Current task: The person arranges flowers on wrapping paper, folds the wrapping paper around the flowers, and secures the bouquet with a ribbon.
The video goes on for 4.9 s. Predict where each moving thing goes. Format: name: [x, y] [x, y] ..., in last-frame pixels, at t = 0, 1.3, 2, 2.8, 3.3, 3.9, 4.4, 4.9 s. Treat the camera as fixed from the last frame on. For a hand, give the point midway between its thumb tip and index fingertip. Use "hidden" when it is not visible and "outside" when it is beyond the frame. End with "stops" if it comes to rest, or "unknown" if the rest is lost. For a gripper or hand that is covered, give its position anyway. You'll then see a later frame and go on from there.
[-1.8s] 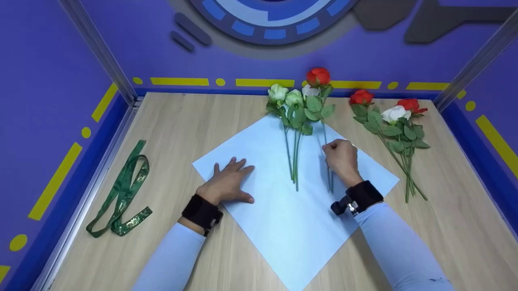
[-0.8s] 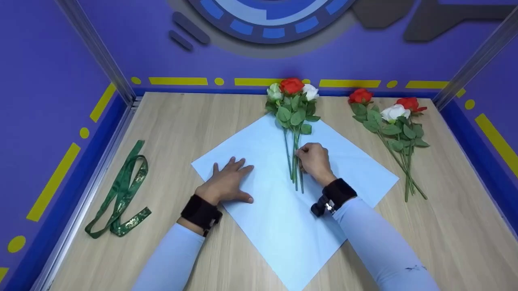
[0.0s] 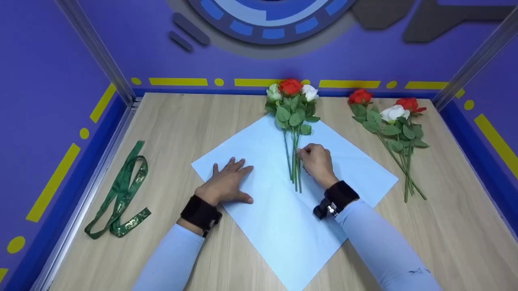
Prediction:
white rose: [401, 136] [401, 136] [398, 131] [322, 114] [305, 119] stops
right hand: [301, 156] [400, 170] [403, 167] [324, 144] [304, 150] stops

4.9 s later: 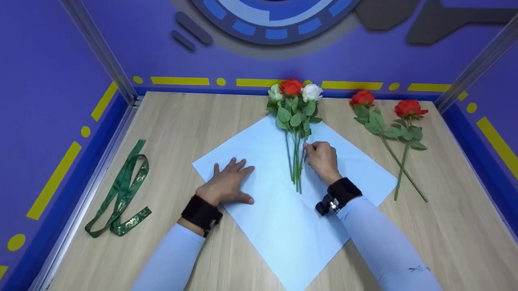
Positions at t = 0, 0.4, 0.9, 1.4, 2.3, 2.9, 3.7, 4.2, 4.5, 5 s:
red rose: [408, 135] [408, 135] [408, 135] [408, 135] [365, 118] [319, 124] stops
right hand: [308, 153] [323, 154] [374, 164] [403, 179] [356, 156] [313, 163] [311, 165] [326, 165] [349, 162] [398, 166]

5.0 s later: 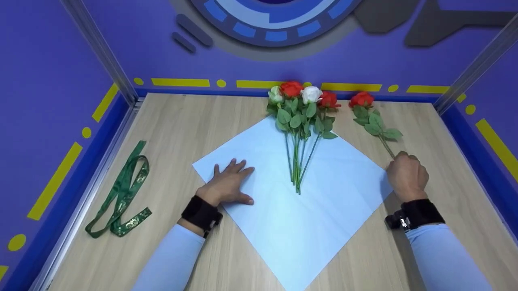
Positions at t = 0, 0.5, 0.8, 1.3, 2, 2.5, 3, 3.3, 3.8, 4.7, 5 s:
red rose: [375, 129] [375, 128] [374, 115] [329, 112] [316, 118] stops
right hand: [397, 167] [408, 177] [385, 165] [327, 156] [311, 163] [310, 161] [308, 162] [311, 162] [327, 174] [351, 220] [351, 217]

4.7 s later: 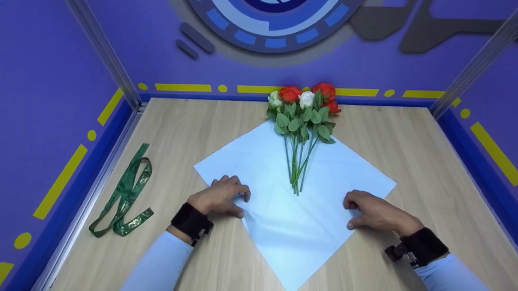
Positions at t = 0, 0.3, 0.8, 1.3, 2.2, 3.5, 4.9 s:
blue and pink wrapping paper: [295, 193] [296, 193] [295, 180] [295, 178] [294, 169] stops
left hand: [248, 212] [250, 207] [249, 191] [250, 196] [240, 189] [230, 180] [287, 197]
right hand: [349, 220] [349, 218] [348, 213] [355, 194] stops

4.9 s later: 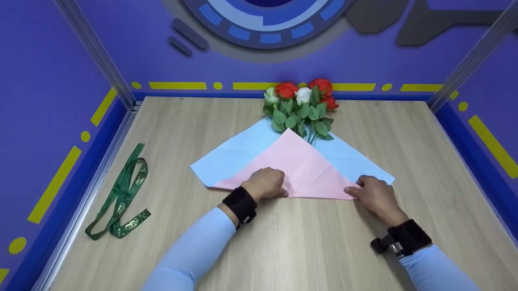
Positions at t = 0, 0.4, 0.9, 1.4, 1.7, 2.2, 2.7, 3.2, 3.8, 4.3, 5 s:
left hand: [286, 195] [286, 194] [286, 194] [285, 194] [285, 195] [286, 194] [286, 194] [295, 208] [275, 210] [243, 208] [232, 209]
right hand: [354, 192] [340, 190] [294, 213] [311, 215] [338, 213] [360, 204] [297, 208] stops

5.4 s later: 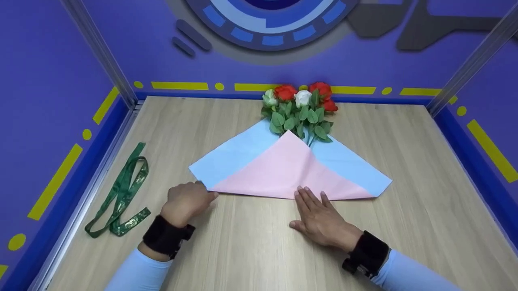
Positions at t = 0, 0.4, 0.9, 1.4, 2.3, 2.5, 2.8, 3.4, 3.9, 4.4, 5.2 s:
blue and pink wrapping paper: [291, 167] [290, 167] [291, 168] [290, 167] [291, 167] [291, 166] [292, 166] [292, 166] [293, 165] [301, 165] [313, 160]
left hand: [213, 198] [240, 175] [230, 165] [214, 165] [216, 158] [216, 169] [220, 177] [249, 181] [268, 190] [272, 190] [285, 184]

